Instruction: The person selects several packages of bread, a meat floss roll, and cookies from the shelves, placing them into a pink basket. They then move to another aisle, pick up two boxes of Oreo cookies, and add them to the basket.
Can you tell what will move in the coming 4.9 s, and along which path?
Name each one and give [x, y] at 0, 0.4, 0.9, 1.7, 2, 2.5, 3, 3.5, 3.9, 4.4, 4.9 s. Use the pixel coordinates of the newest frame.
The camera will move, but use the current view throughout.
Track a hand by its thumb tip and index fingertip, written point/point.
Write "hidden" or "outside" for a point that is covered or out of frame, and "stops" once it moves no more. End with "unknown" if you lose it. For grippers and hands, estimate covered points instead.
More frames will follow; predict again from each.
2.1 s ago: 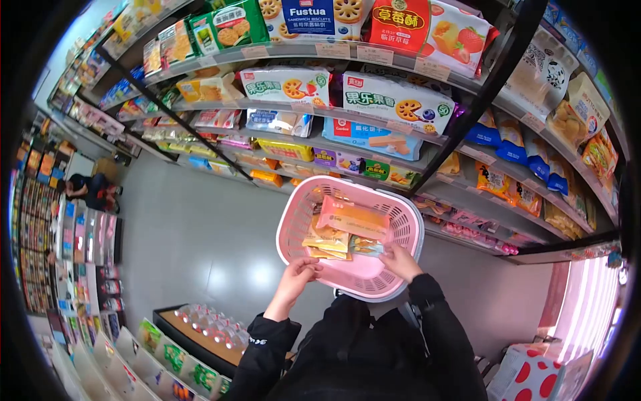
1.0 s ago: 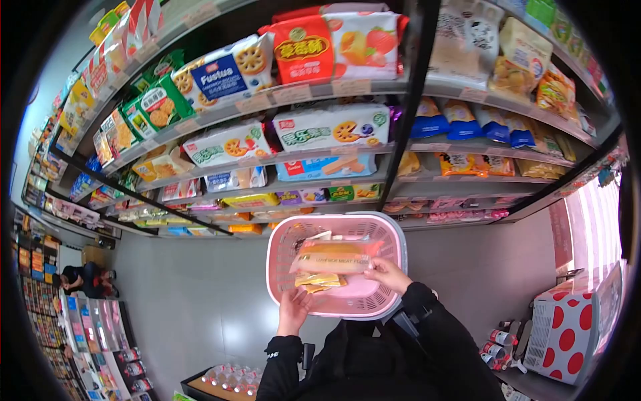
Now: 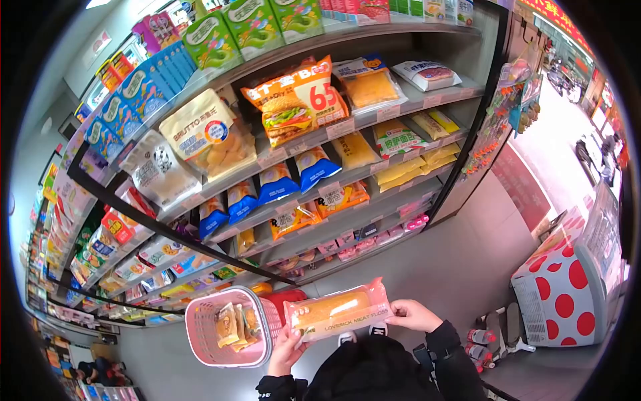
pink meat floss roll package: [338, 311] [338, 272] [352, 242] [419, 199] [411, 196] [414, 197] hidden hidden hidden [415, 192] [415, 192]
left hand: [297, 332]/[302, 319] [295, 290]/[300, 275] [309, 260]/[316, 251] [394, 215]/[397, 217] [384, 206]/[385, 208] [396, 206]/[396, 199] [389, 228]/[389, 227] [305, 273]/[307, 267] [276, 297]/[280, 292] [284, 344]/[288, 339] [255, 362]/[259, 354]
right hand: [388, 320]/[391, 319] [391, 285]/[390, 288] [405, 257]/[394, 259] [445, 199]/[444, 202] [431, 190]/[429, 192] [433, 187]/[435, 186] [436, 218]/[433, 219] [363, 247]/[360, 246] [343, 282]/[341, 279] [368, 329]/[364, 324] [336, 348]/[333, 344]

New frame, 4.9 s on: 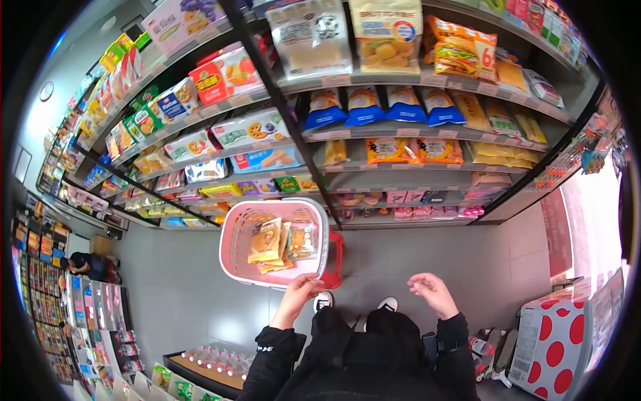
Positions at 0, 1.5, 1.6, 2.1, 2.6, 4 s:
yellow round bread packet: [265, 241] [264, 238] [265, 240] [251, 229] [273, 245] [447, 191]
left hand: [314, 282]/[318, 275] [242, 257]/[245, 255] [241, 259]/[244, 256] [231, 263]/[234, 260] [249, 235]/[266, 233] [431, 172]/[435, 178]
right hand: [416, 285]/[412, 280] [272, 257]/[278, 259] [274, 258]/[280, 261] [259, 237]/[260, 241] [290, 271]/[289, 270] [466, 203]/[463, 202]

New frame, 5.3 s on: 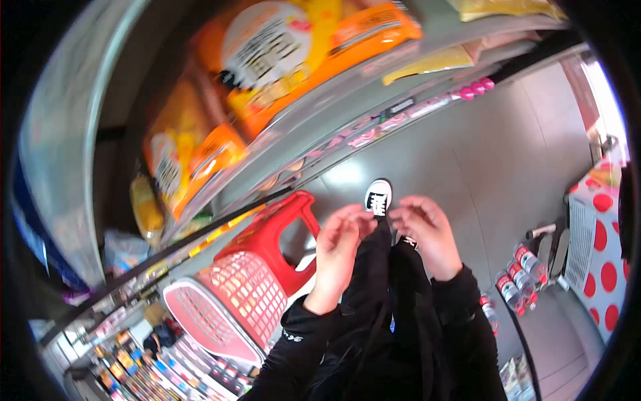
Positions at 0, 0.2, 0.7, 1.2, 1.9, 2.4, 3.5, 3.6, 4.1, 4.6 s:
yellow round bread packet: [224, 284] [224, 284] [224, 284] [224, 284] [221, 291] [214, 345] [334, 128] [333, 123] [333, 108] [338, 109]
left hand: [355, 222]/[359, 205] [308, 283]/[311, 269] [201, 336]/[202, 327] [199, 313]/[204, 306] [199, 330]/[200, 322] [189, 356]/[198, 341] [294, 154]/[304, 144] [309, 162]/[306, 146] [296, 135]/[298, 130] [298, 134]/[296, 124]
right hand: [408, 212]/[403, 204] [362, 267]/[358, 260] [291, 322]/[289, 314] [219, 342]/[220, 337] [224, 313]/[230, 312] [218, 391]/[215, 386] [379, 133]/[374, 138] [375, 123]/[371, 129] [388, 80]/[382, 85] [390, 83]/[388, 74]

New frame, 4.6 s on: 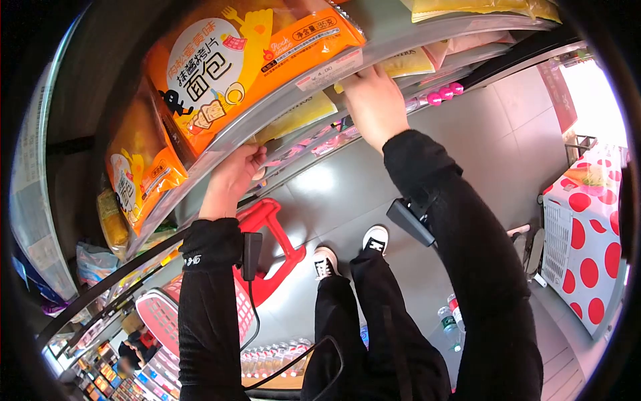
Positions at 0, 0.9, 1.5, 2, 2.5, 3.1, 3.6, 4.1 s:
yellow round bread packet: [399, 66] [385, 75] stops
yellow round bread packet: [208, 303] [208, 303] [208, 303] [208, 303] [214, 292] [170, 334] [174, 358] [214, 232]
left hand: [255, 145]/[254, 134] [269, 152]/[259, 135] [211, 346]/[209, 337] [182, 325]/[183, 320] [216, 319]/[215, 318] [169, 348]/[170, 347] [179, 400]/[175, 392] [190, 270]/[196, 250]
right hand: [346, 91]/[345, 81] [369, 139]/[350, 121] [248, 340]/[237, 331] [196, 369]/[191, 364] [196, 367]/[192, 363] [195, 365]/[191, 360] [210, 388]/[205, 350] [250, 230]/[239, 215]

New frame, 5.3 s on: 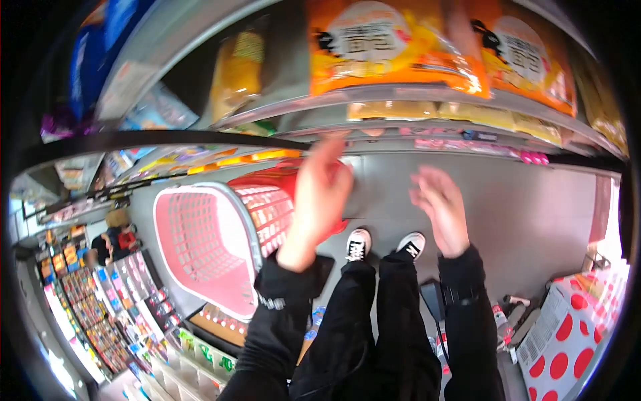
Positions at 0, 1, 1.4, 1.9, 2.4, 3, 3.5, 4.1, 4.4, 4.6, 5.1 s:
teal and clear pastry packet: hidden [262, 217] [245, 223] [204, 274] [381, 243] [335, 127] [309, 112] stops
left hand: [349, 170]/[339, 144] [236, 208]/[241, 211] [220, 218]/[220, 223] [159, 264]/[162, 256] [316, 247]/[328, 224] [299, 147]/[305, 134] [288, 118]/[288, 116] [270, 269]/[263, 238] [219, 246]/[225, 240] [237, 225]/[241, 221] [244, 226]/[244, 227]
right hand: [425, 184]/[421, 172] [291, 288]/[290, 274] [284, 286]/[282, 273] [242, 302]/[242, 255] [415, 251]/[407, 229] [345, 119]/[347, 120] [329, 107]/[332, 92] [328, 201]/[329, 174] [326, 260]/[322, 244] [331, 264]/[329, 251] [317, 263]/[314, 250]

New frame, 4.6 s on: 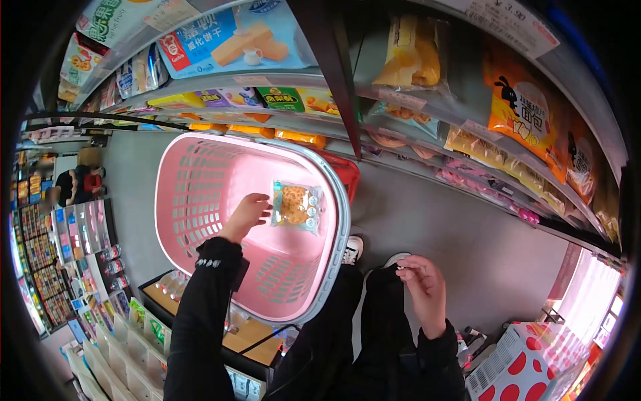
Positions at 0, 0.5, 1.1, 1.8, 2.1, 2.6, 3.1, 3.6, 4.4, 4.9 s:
teal and clear pastry packet: [296, 206] [297, 208] [260, 271] [461, 211] [444, 146] [419, 125] [420, 126] [419, 122] [415, 128] [415, 128]
left hand: [268, 204]/[269, 199] [269, 207]/[269, 208] [203, 263]/[199, 264] [408, 188]/[409, 193] [391, 122]/[389, 122] [385, 106]/[381, 94] [397, 104]/[386, 88] [400, 123]/[389, 97] [367, 328]/[382, 324] [250, 393]/[258, 387]
right hand: [408, 272]/[408, 259] [400, 269]/[399, 255] [368, 304]/[372, 268] [464, 230]/[464, 209] [450, 161]/[455, 149] [430, 123]/[441, 120] [431, 122]/[443, 114] [437, 138]/[445, 125] [397, 333]/[395, 320] outside

